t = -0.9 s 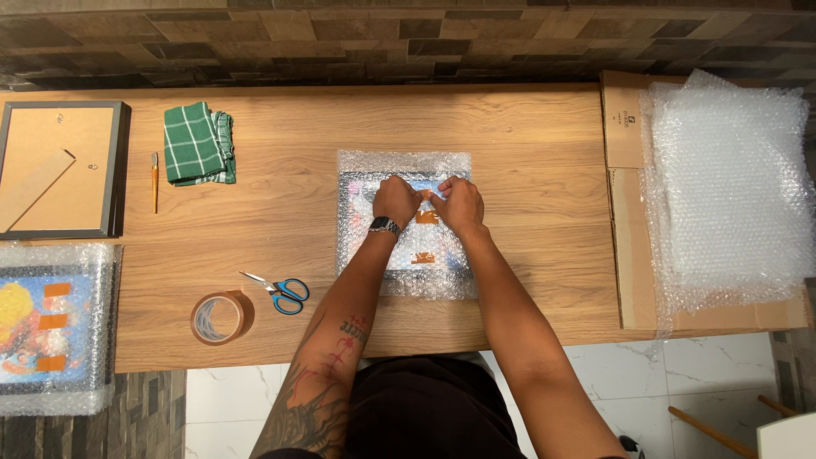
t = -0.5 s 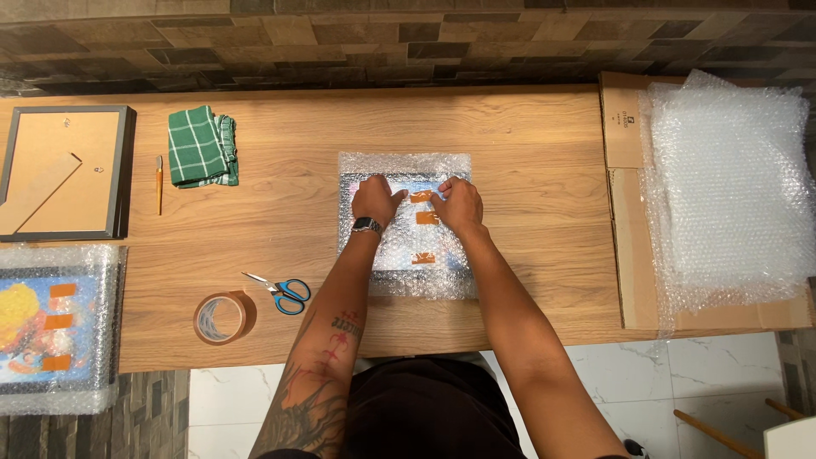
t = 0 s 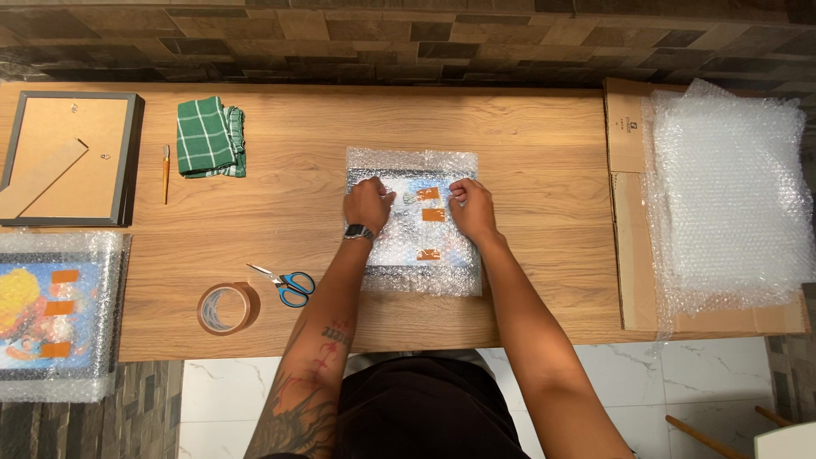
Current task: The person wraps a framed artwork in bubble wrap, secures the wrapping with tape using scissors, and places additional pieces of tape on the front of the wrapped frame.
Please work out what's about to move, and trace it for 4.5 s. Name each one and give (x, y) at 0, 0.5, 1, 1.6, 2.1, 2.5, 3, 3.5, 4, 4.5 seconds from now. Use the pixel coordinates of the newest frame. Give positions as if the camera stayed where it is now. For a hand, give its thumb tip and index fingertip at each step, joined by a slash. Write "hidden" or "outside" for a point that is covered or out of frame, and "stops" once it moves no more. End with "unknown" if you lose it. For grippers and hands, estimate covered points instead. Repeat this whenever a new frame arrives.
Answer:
bubble-wrapped frame with white and grey artwork: (413, 223) (411, 225) (413, 261) (419, 309) (429, 353) (413, 375) (255, 365) (38, 341) (31, 307) (1, 322)
left hand: (395, 197)/(383, 198) (353, 219)/(345, 219) (350, 260)/(351, 253) (352, 313)/(347, 306) (366, 361)/(362, 350) (346, 384)/(345, 370) (200, 387)/(197, 372) outside outside outside
right hand: (451, 198)/(450, 191) (474, 230)/(477, 227) (482, 272)/(485, 266) (487, 308)/(493, 306) (492, 344)/(493, 342) (481, 376)/(476, 358) (336, 345)/(332, 328) (125, 336)/(131, 325) (89, 330)/(113, 326) (64, 356)/(95, 350)

